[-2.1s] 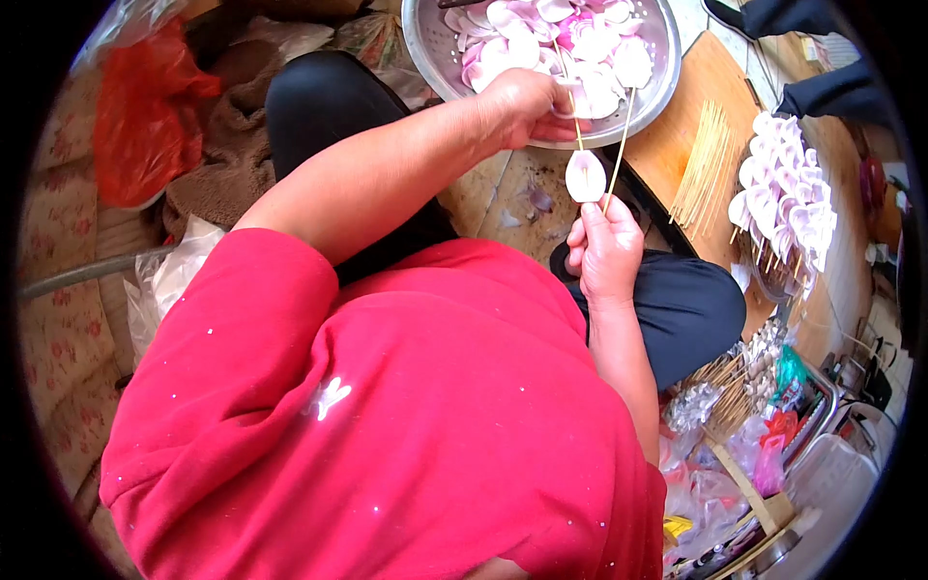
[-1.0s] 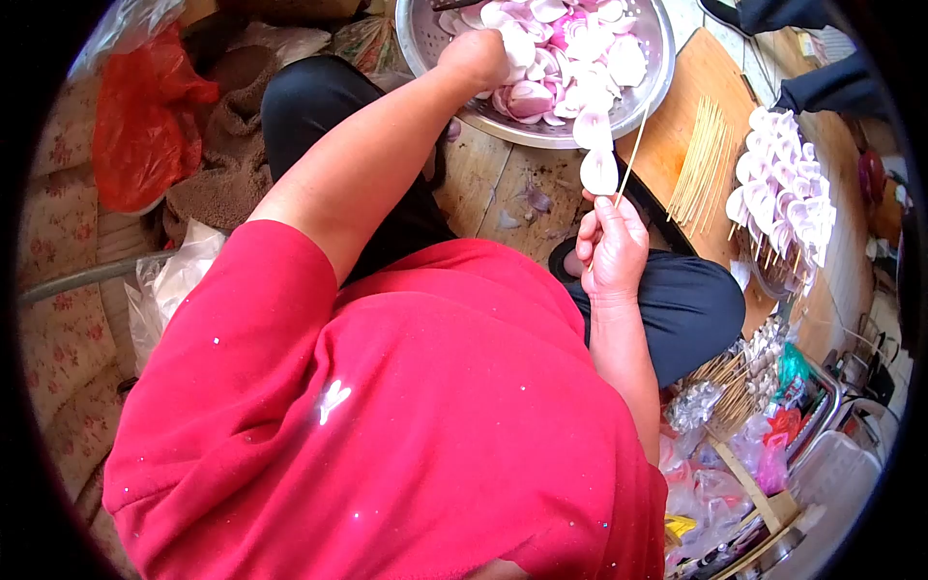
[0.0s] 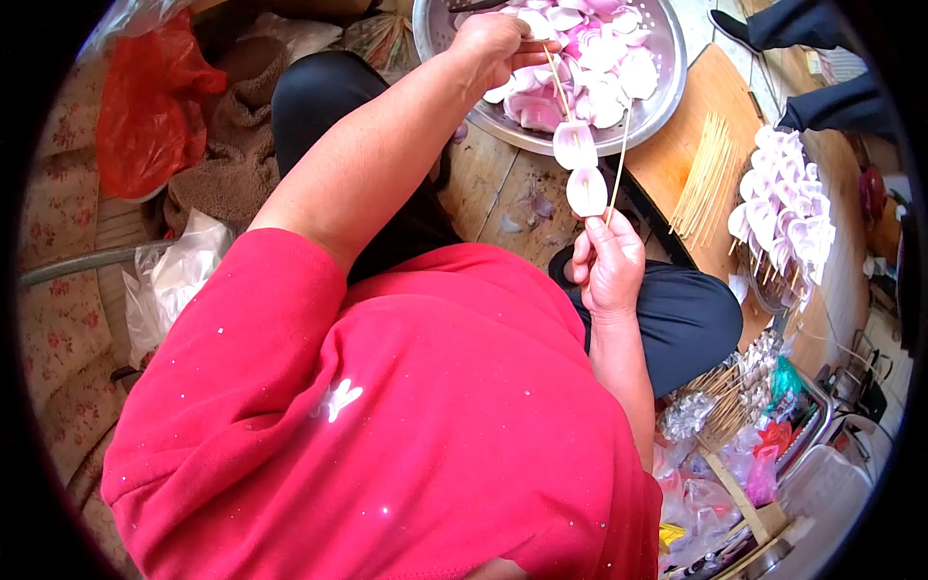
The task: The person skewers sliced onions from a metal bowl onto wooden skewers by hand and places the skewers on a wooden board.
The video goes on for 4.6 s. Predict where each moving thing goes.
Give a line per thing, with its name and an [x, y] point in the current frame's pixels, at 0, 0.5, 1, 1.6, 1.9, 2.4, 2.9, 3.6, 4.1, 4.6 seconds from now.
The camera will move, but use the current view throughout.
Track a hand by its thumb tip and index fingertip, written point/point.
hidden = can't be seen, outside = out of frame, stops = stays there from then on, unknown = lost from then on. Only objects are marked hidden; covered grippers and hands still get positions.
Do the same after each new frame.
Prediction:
onion slice: [535, 26] [544, 41] [558, 64] [576, 106] [581, 110] hidden hidden [582, 105] [567, 106] [563, 108]
onion slice: hidden hidden hidden hidden hidden hidden [536, 49] [554, 46] [535, 30] [538, 33]
left hand: [525, 26]/[534, 27] [542, 47]/[541, 40] [555, 70]/[551, 55] [574, 110]/[570, 98] [570, 91]/[570, 88] [530, 82]/[518, 76] [533, 74]/[523, 69] [545, 42]/[544, 39] [533, 32]/[535, 23] [535, 34]/[534, 25]

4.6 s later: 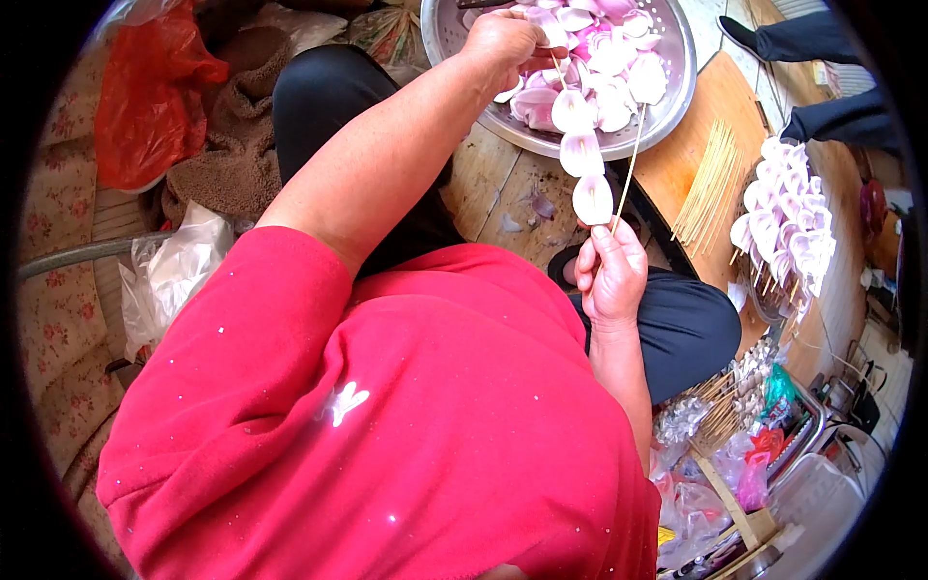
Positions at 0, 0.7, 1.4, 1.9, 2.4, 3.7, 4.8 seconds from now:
wooden skewer: [581, 149] [581, 153] [583, 153] [598, 153] [818, 246] [819, 268] hidden
wooden skewer: [631, 168] [633, 170] [631, 171] [643, 178] [817, 289] hidden hidden
onion slice: [581, 154] [583, 156] [583, 157] [598, 154] [818, 246] hidden hidden
onion slice: [573, 112] [576, 114] [579, 116] [596, 114] [833, 216] hidden hidden
onion slice: [550, 33] [559, 41] [571, 70] [590, 75] [845, 187] hidden hidden
left hand: [546, 34]/[545, 26] [552, 44]/[555, 36] [569, 74]/[567, 62] [578, 67]/[575, 67] [568, 133]/[563, 107] [546, 156]/[562, 143] [543, 158]/[559, 145]
right hand: [601, 225]/[587, 223] [597, 227]/[587, 224] [593, 227]/[583, 224] [605, 224]/[595, 221] [796, 293]/[787, 279] [799, 294]/[792, 294] [734, 258]/[728, 253]

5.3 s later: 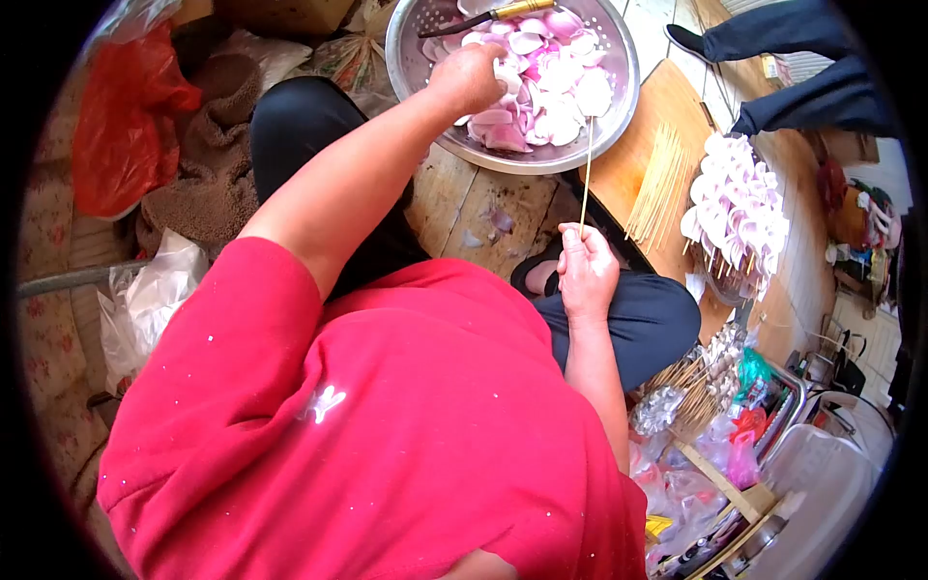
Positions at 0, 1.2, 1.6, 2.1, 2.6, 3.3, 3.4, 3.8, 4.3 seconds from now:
wooden skewer: [587, 174] [540, 163] [540, 171] [537, 173] [547, 175] [556, 163] [560, 163] [566, 164] [545, 165]
squarish white onion slice: [505, 72] [527, 75] [526, 90] [530, 104] [550, 150] [556, 196] [560, 190] [563, 196] [547, 200]
left hand: [507, 88]/[506, 64] [524, 78]/[521, 68] [524, 92]/[524, 82] [527, 107]/[527, 91] [549, 137]/[545, 134] [548, 189]/[546, 180] [551, 180]/[552, 169] [474, 96]/[474, 80] [505, 68]/[505, 57]
right hand: [569, 230]/[561, 232] [542, 220]/[528, 224] [541, 227]/[528, 233] [538, 227]/[522, 231] [543, 221]/[525, 223] [558, 215]/[547, 214] [562, 213]/[552, 211] [565, 218]/[555, 216] [551, 224]/[542, 222]

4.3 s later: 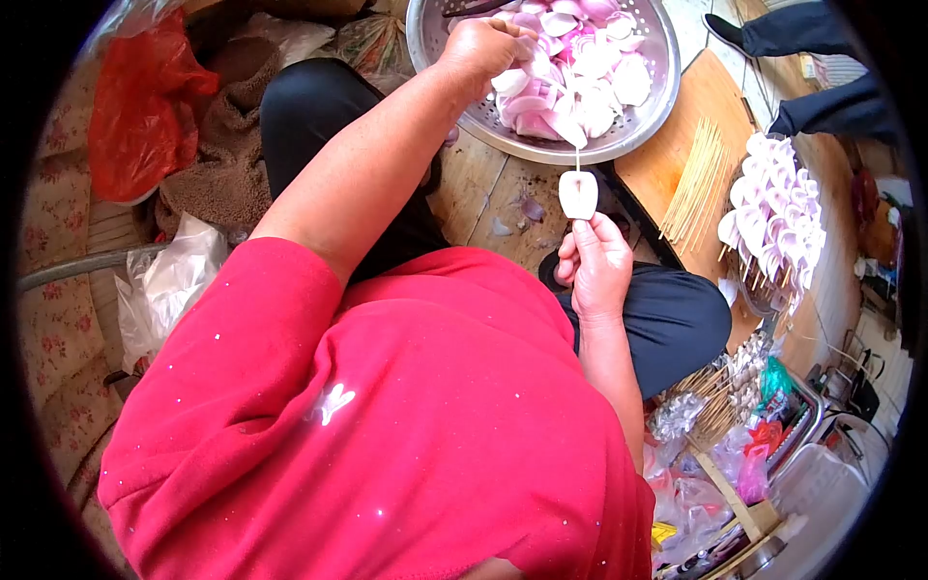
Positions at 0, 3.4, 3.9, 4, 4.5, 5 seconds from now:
left hand: [536, 49]/[535, 37] [517, 57]/[510, 55] [536, 98]/[524, 84] [538, 102]/[525, 88] [547, 101]/[531, 90] [531, 72]/[538, 60]

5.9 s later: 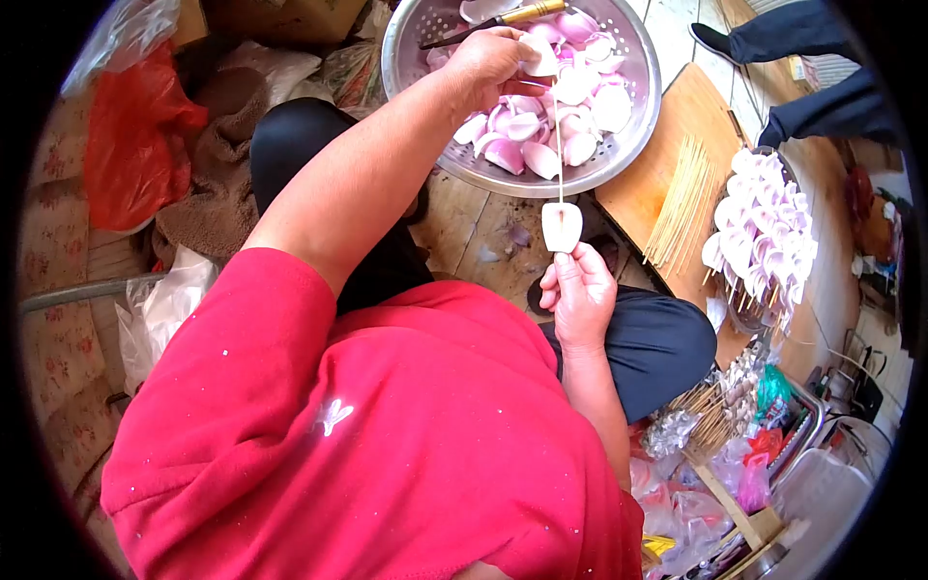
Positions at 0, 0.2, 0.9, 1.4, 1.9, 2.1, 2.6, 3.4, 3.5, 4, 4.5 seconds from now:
wooden skewer: [560, 177] [554, 182] [546, 189] [555, 186] [565, 183] [561, 181] [589, 191] [621, 196] [621, 195] [610, 192] [603, 192]
squarish white onion slice: [561, 226] [557, 232] [549, 240] [558, 235] [565, 232] [562, 228] [585, 242] [609, 240] [611, 239] [601, 237] [595, 237]
onion slice: [538, 55] [534, 58] [538, 77] [553, 101] [566, 179] [561, 183] [588, 198] [621, 195] [621, 195] [610, 192] [603, 192]
wooden-handled knife: [493, 25] [493, 25] [493, 25] [493, 25] [493, 25] [493, 25] [493, 25] [493, 25] [493, 25] [528, 40] [552, 52]
left hand: [540, 57]/[539, 48] [529, 62]/[534, 51] [530, 82]/[534, 71] [544, 98]/[540, 85] [562, 185]/[562, 169] [556, 187]/[553, 168] [418, 157]/[424, 147] [597, 186]/[587, 177] [602, 185]/[588, 171] [446, 55]/[464, 44] [530, 69]/[510, 57]
right hand: [563, 252]/[555, 247] [557, 260]/[550, 255] [553, 263]/[546, 263] [562, 260]/[554, 259] [569, 255]/[560, 252] [566, 253]/[556, 251] [586, 266]/[574, 263] [606, 266]/[595, 255] [609, 265]/[598, 253] [601, 263]/[589, 253] [597, 261]/[584, 253]

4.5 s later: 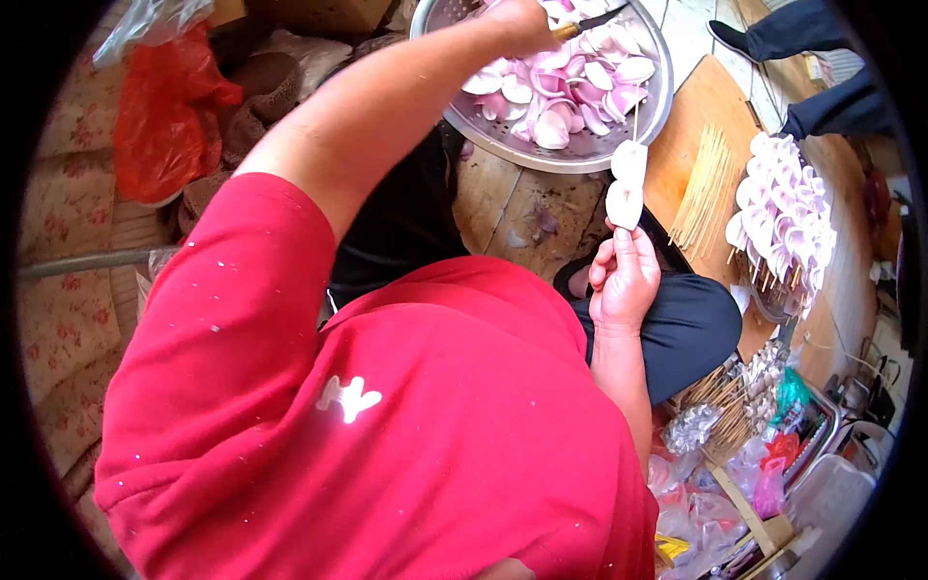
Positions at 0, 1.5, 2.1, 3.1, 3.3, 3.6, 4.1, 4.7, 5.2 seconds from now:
wooden-handled knife: [579, 28] [622, 78] stops
left hand: [558, 52]/[538, 41] [538, 57]/[544, 44] [540, 94]/[539, 84] [578, 149]/[575, 122] [582, 128]/[590, 111] [496, 81]/[490, 73] [525, 84]/[531, 75] [527, 98]/[528, 92] [504, 32]/[505, 11]

